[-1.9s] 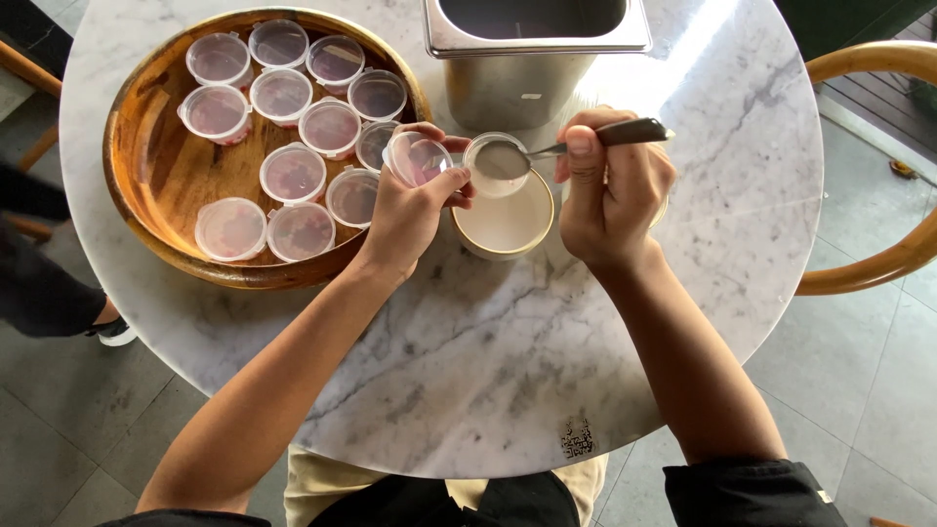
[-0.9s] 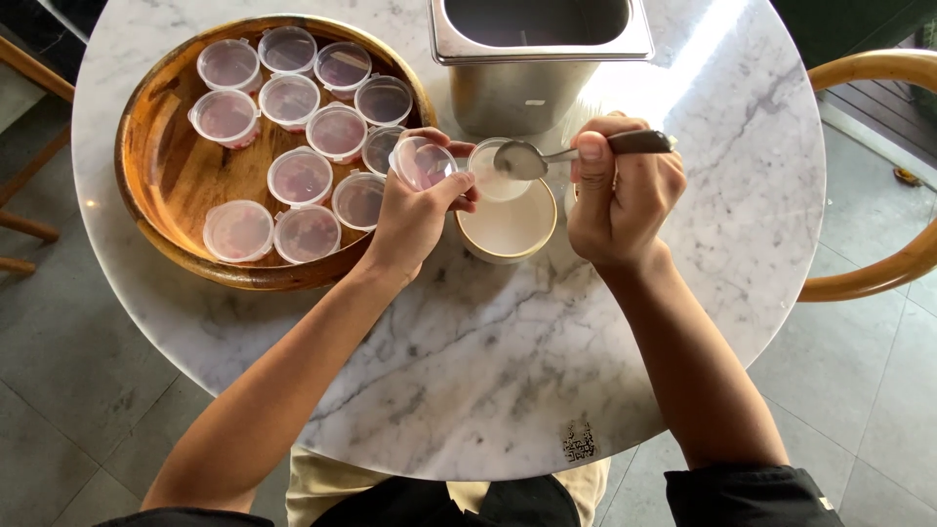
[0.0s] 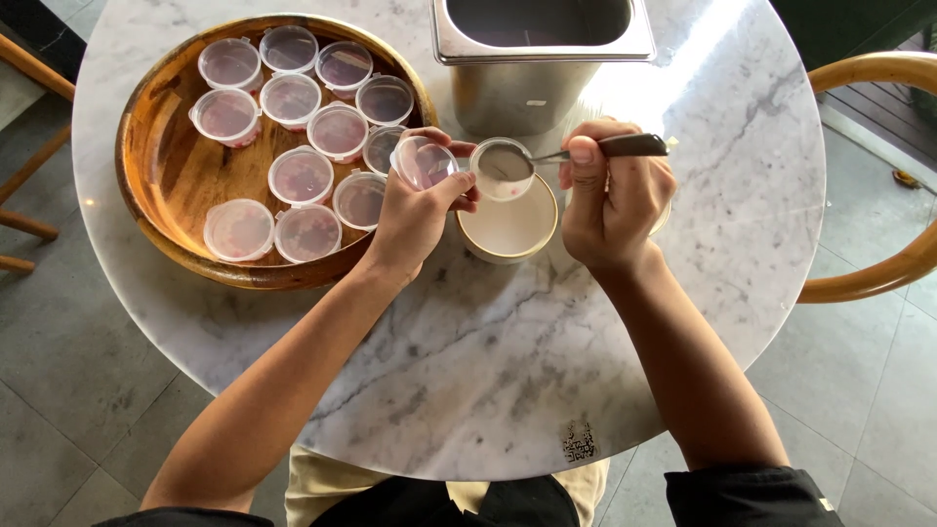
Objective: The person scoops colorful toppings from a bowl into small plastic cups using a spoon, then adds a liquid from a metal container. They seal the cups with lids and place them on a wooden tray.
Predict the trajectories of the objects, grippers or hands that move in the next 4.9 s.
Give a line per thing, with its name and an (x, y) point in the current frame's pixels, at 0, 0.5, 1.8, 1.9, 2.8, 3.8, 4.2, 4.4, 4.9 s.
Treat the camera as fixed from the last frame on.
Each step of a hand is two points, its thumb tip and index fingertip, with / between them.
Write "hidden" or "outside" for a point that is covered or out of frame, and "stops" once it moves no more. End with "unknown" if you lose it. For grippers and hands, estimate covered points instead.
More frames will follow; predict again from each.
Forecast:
right hand: (585, 139)/(564, 151) (594, 137)/(570, 155) (594, 136)/(570, 154) (593, 137)/(567, 153) (585, 134)/(570, 148) (596, 131)/(575, 147) (592, 127)/(568, 142) (595, 128)/(572, 143) (614, 123)/(579, 148)

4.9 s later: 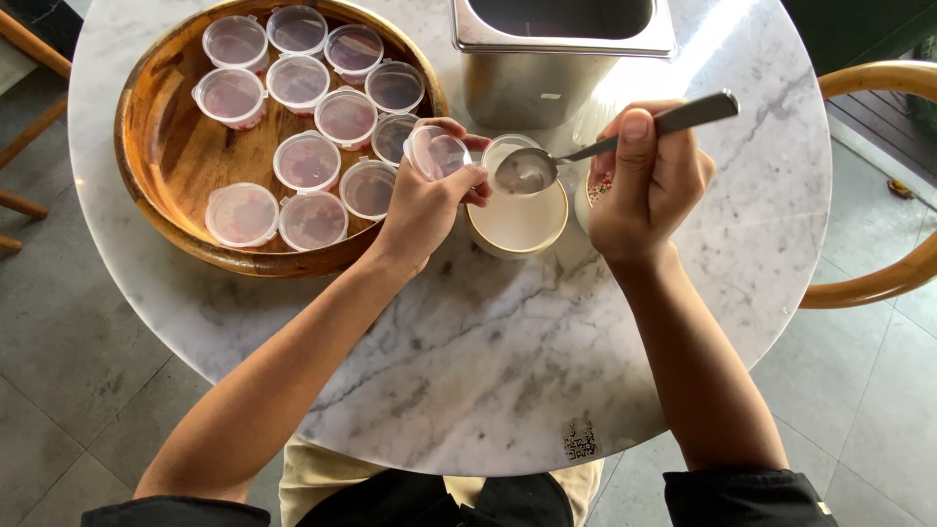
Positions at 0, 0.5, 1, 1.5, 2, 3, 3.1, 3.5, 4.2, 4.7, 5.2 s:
metal spoon: (609, 143) (609, 127) (619, 141) (609, 126) (604, 144) (613, 146) (604, 142) (594, 137) (599, 139) (598, 133) (621, 126)
right hand: (640, 118)/(600, 143) (642, 109)/(612, 126) (655, 117)/(624, 139) (641, 106)/(615, 123) (628, 120)/(598, 140) (640, 127)/(607, 140) (635, 123)/(600, 135) (605, 123)/(588, 131) (620, 120)/(595, 132) (610, 113)/(595, 128) (655, 108)/(627, 117)

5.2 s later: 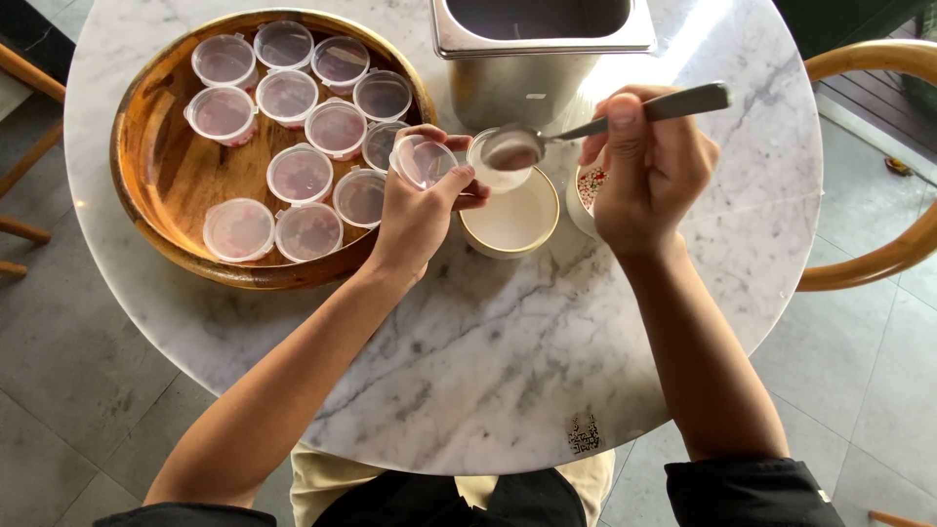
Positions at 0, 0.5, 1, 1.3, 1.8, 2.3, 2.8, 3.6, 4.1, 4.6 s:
small clear plastic cup with hinged lid: (499, 160) (490, 157) (479, 163) (476, 166) (478, 170) (481, 173) (468, 149) (456, 147) (461, 152) (462, 153)
metal spoon: (599, 126) (565, 175) (482, 256) (464, 298) (424, 329) (478, 337) (459, 373) (465, 424) (500, 418) (531, 450)
left hand: (466, 166)/(445, 143) (460, 168)/(438, 143) (451, 175)/(434, 143) (452, 169)/(433, 145) (449, 173)/(434, 146) (448, 178)/(435, 145) (436, 162)/(413, 125) (417, 154)/(396, 125) stops
right hand: (630, 106)/(605, 116) (670, 188)/(666, 180) (616, 261)/(618, 250) (606, 284)/(606, 274) (575, 288)/(574, 286) (614, 288)/(612, 283) (548, 309)/(548, 298) (525, 307)/(509, 300) (531, 297)/(521, 289) (581, 314)/(577, 285)

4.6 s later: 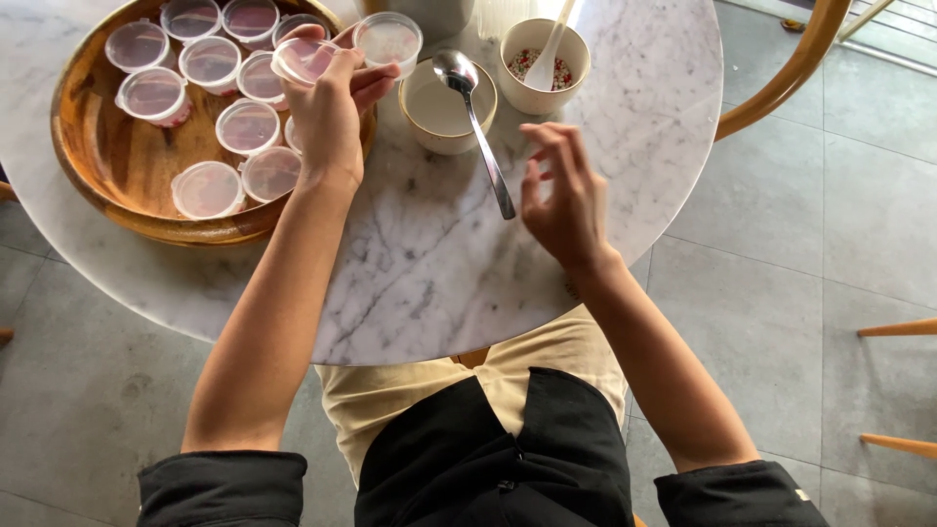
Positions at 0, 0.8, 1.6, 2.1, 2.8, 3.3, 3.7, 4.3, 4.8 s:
small clear plastic cup with hinged lid: (388, 44) (471, 80) (525, 92) (531, 82) (514, 82) (497, 93) (494, 97) (485, 101) (486, 106)
left hand: (353, 56)/(323, 36) (427, 83)/(406, 56) (390, 64)/(460, 44) (419, 70)/(460, 29) (434, 76)/(491, 65) (435, 71)/(469, 72) (454, 77)/(464, 80) (472, 100)/(464, 83) (452, 79)/(456, 82)
right hand: (538, 163)/(525, 131) (454, 140)/(502, 49) (498, 125)/(545, 68) (505, 115)/(555, 57) (491, 119)/(531, 57) (474, 131)/(515, 70) (472, 133)/(512, 72) (507, 85)/(498, 55) (496, 91)/(490, 56)

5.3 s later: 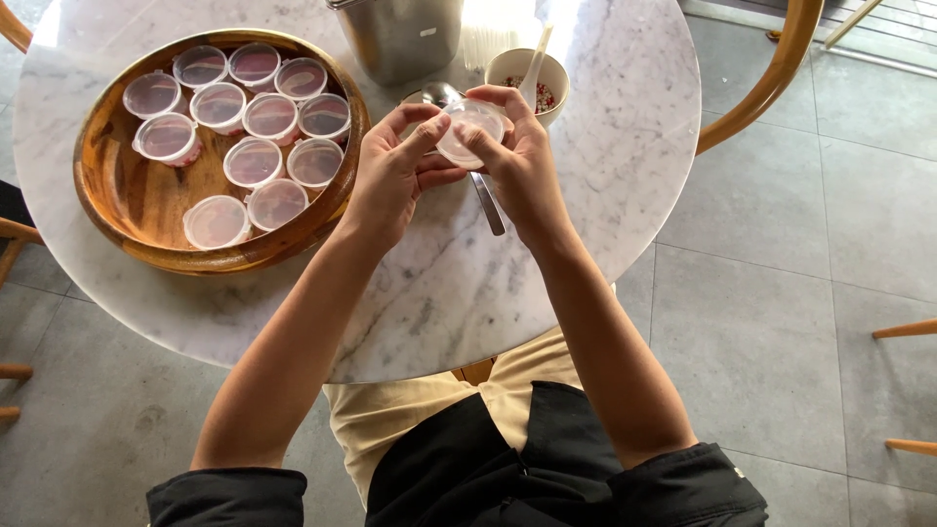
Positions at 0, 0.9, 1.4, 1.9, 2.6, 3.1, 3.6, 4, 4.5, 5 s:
small clear plastic cup with hinged lid: (471, 136) (474, 136) (470, 136) (466, 141) (470, 152) (466, 156) (455, 152) (441, 148) (428, 150) (425, 149)
left hand: (443, 117)/(442, 119) (446, 126)/(447, 118) (444, 137)/(445, 114) (451, 134)/(451, 122) (458, 146)/(458, 129) (452, 145)/(467, 132) (441, 130)/(457, 128) (432, 112)/(438, 127) (429, 105)/(423, 132) (424, 105)/(418, 133)
right hand: (460, 126)/(464, 98) (463, 134)/(458, 102) (462, 132)/(463, 107) (468, 130)/(480, 113) (469, 111)/(480, 129) (459, 111)/(469, 143) (460, 108)/(471, 129) (448, 100)/(465, 133) (441, 103)/(448, 137) (437, 105)/(441, 136)

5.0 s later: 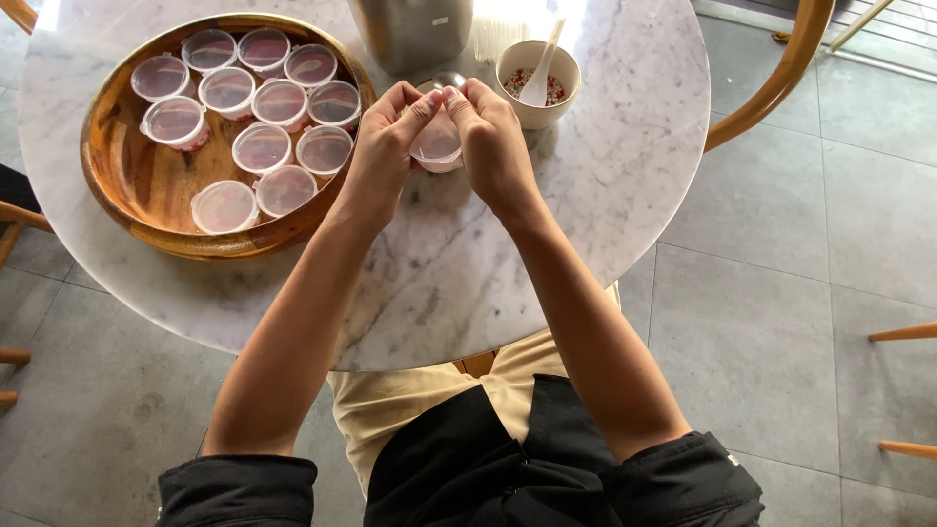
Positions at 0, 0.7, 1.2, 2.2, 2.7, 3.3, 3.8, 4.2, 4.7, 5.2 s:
small clear plastic cup with hinged lid: (438, 136) (436, 134) (438, 134) (428, 125) (430, 126) (429, 127) (420, 131) stops
left hand: (439, 91)/(431, 120) (425, 87)/(439, 136) (430, 95)/(442, 138) (411, 86)/(411, 149) (415, 86)/(410, 149) (417, 84)/(427, 137) (412, 88)/(416, 130) (416, 89)/(431, 122) (418, 94)/(438, 116) (403, 95)/(412, 121)
right hand: (451, 92)/(454, 123) (456, 90)/(465, 122) (456, 88)/(466, 120) (422, 121)/(422, 115) (415, 129)/(424, 124) (445, 105)/(425, 114) (427, 157)/(414, 96) (415, 170)/(421, 95) (416, 169)/(421, 94) (449, 131)/(421, 85)

